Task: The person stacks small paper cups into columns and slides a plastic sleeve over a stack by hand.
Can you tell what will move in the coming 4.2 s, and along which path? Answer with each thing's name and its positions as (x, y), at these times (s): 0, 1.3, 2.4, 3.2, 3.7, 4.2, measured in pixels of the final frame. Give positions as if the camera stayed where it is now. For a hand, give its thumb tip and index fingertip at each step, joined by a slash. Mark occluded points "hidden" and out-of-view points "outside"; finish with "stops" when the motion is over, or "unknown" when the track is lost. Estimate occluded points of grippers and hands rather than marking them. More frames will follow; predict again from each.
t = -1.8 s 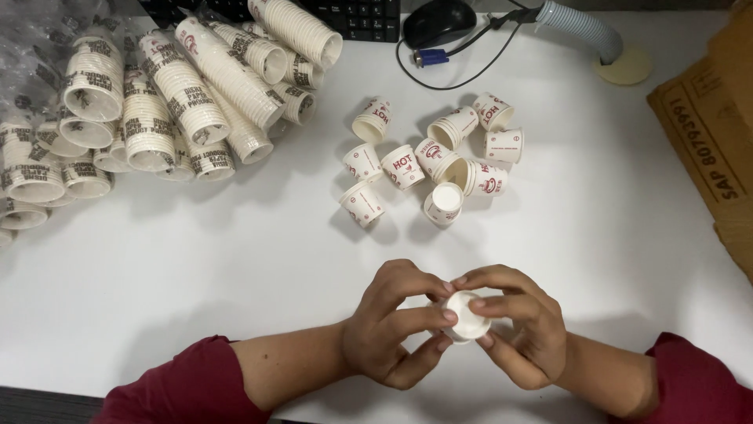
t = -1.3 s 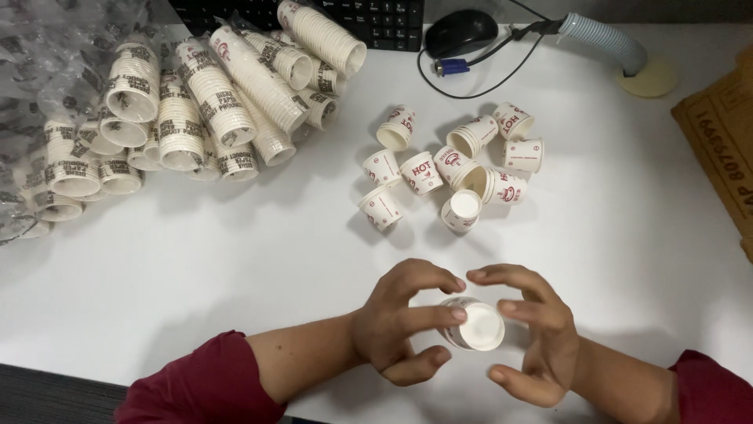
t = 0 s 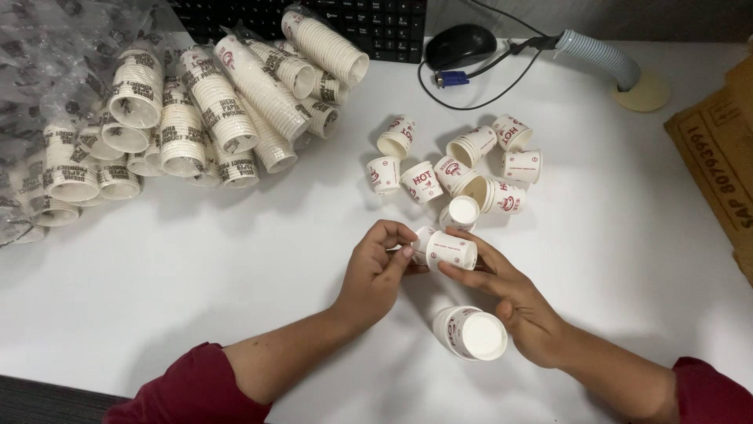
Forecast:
small paper cup: (452, 251) (534, 295) (505, 355) (496, 327) (474, 333) (474, 338)
small paper cup: (421, 245) (401, 221) stops
left hand: (409, 248)/(416, 239) outside/(464, 344) outside/(468, 368) outside/(460, 318) (454, 353)/(454, 308) (453, 364)/(443, 320)
right hand: (510, 304)/(440, 269) (534, 339)/(549, 259) (513, 396)/(528, 315) (501, 349)/(513, 317) (480, 350)/(491, 326) (453, 364)/(460, 304)

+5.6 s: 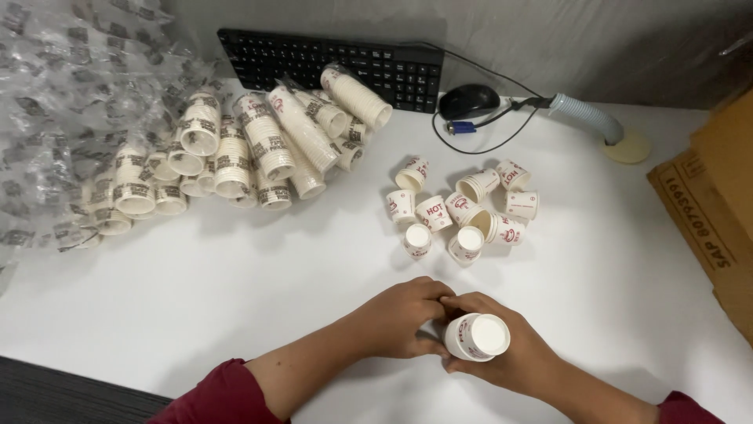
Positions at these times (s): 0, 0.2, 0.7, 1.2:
left hand: (439, 354)/(448, 324) (433, 360)/(434, 328) (337, 268)/(319, 253) (193, 169)/(168, 153)
right hand: (447, 371)/(443, 308) (453, 383)/(440, 298) (552, 319)/(498, 260) (362, 383)/(349, 373)

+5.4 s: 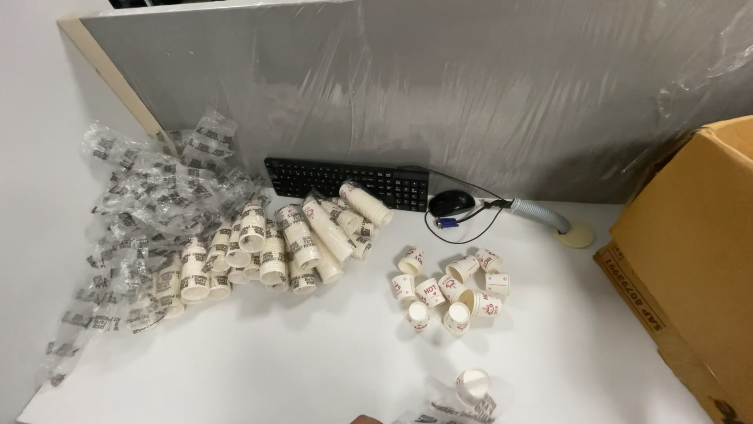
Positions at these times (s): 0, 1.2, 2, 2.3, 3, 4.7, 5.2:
stack of paper cups: (472, 386) (472, 386) (472, 386) (472, 386) (499, 397) hidden hidden
printed plastic sleeve: hidden hidden hidden (393, 391) (370, 394) (395, 344) (377, 339)

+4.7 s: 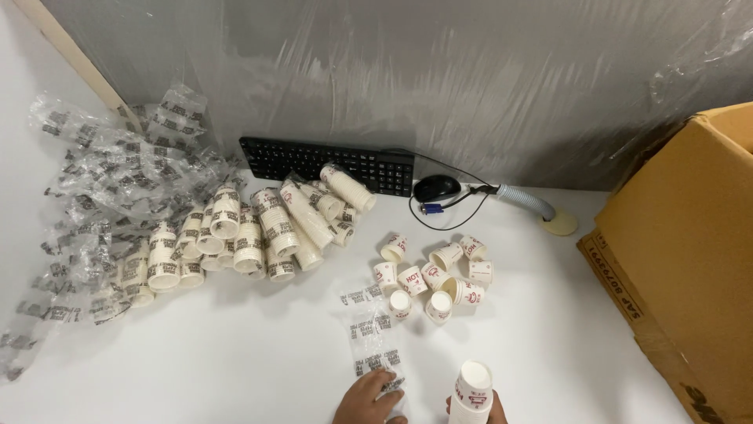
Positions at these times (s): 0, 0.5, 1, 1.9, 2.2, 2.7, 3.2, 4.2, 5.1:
printed plastic sleeve: (371, 333) (352, 331) (365, 341) (370, 338) (374, 338) (380, 345) (372, 339) (393, 348) (377, 359)
left hand: (400, 410)/(397, 390) (394, 378)/(393, 373) (392, 386)/(391, 378) (381, 391)/(386, 382) (386, 389)/(390, 383) (400, 404)/(405, 391) (401, 408)/(412, 399) (387, 396)/(383, 385) outside

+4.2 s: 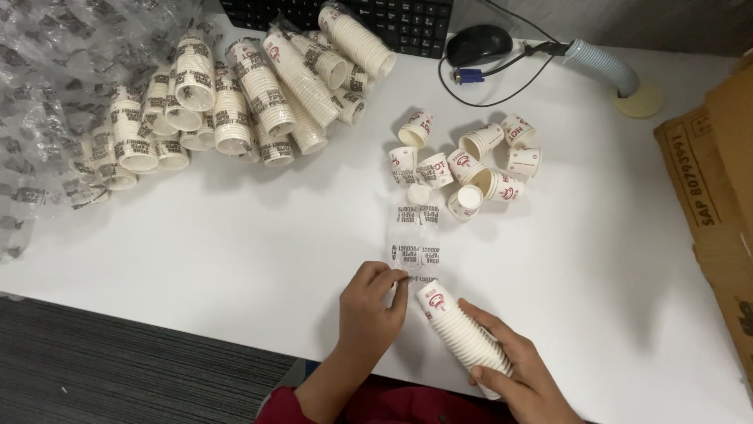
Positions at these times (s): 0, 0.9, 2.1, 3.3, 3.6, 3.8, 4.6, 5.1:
stack of paper cups: (461, 331) (462, 332) (447, 302) (459, 306) (453, 302) (446, 286) (422, 282) (424, 283)
printed plastic sleeve: (416, 236) (398, 254) (424, 255) (449, 291) (445, 292) (443, 283) (425, 286) (424, 283)
left hand: (405, 283)/(401, 272) (444, 337)/(452, 325) (456, 328)/(449, 281) (438, 318)/(418, 265) (467, 342)/(462, 296) (480, 354)/(471, 303) (446, 307)/(433, 275) (449, 312)/(433, 274)
right hand: (474, 371)/(460, 304) (463, 372)/(463, 298) (472, 357)/(479, 274) (462, 332)/(473, 294) (463, 325)/(475, 304) (467, 315)/(483, 307) (470, 311)/(486, 295) (468, 321)/(474, 320)

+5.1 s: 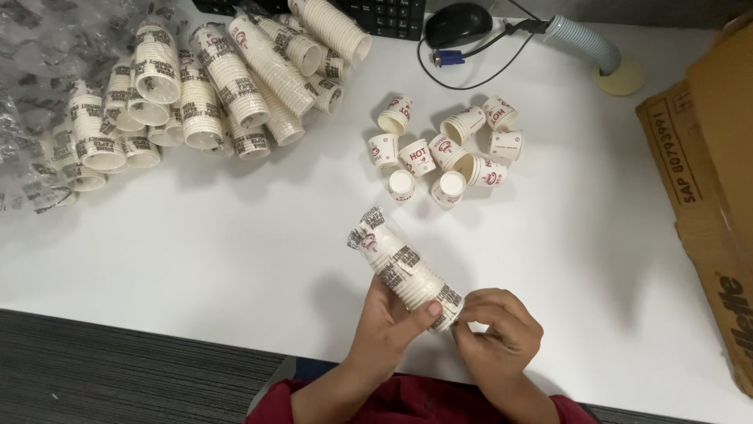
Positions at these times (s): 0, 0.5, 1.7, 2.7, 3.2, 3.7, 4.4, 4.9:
stack of paper cups: (407, 274) (417, 285) outside outside stops
printed plastic sleeve: (407, 274) (416, 283) outside outside stops
small paper cup: (448, 188) (448, 188) (448, 188) (448, 188) (448, 188) (450, 202) (462, 199) (471, 192)
left hand: (432, 303)/(416, 264) (436, 321)/(425, 279) (264, 37)/outside (433, 177)/(393, 118) (421, 173)/(403, 128) (432, 214)/(441, 195) (445, 234)/(438, 223) (448, 244)/(446, 226)
right hand: (452, 311)/(458, 308) (440, 316)/(464, 307) (276, 33)/outside (471, 199)/(509, 130) (460, 208)/(488, 157) (448, 226)/(453, 199) (454, 219)/(471, 183) (463, 208)/(483, 176)

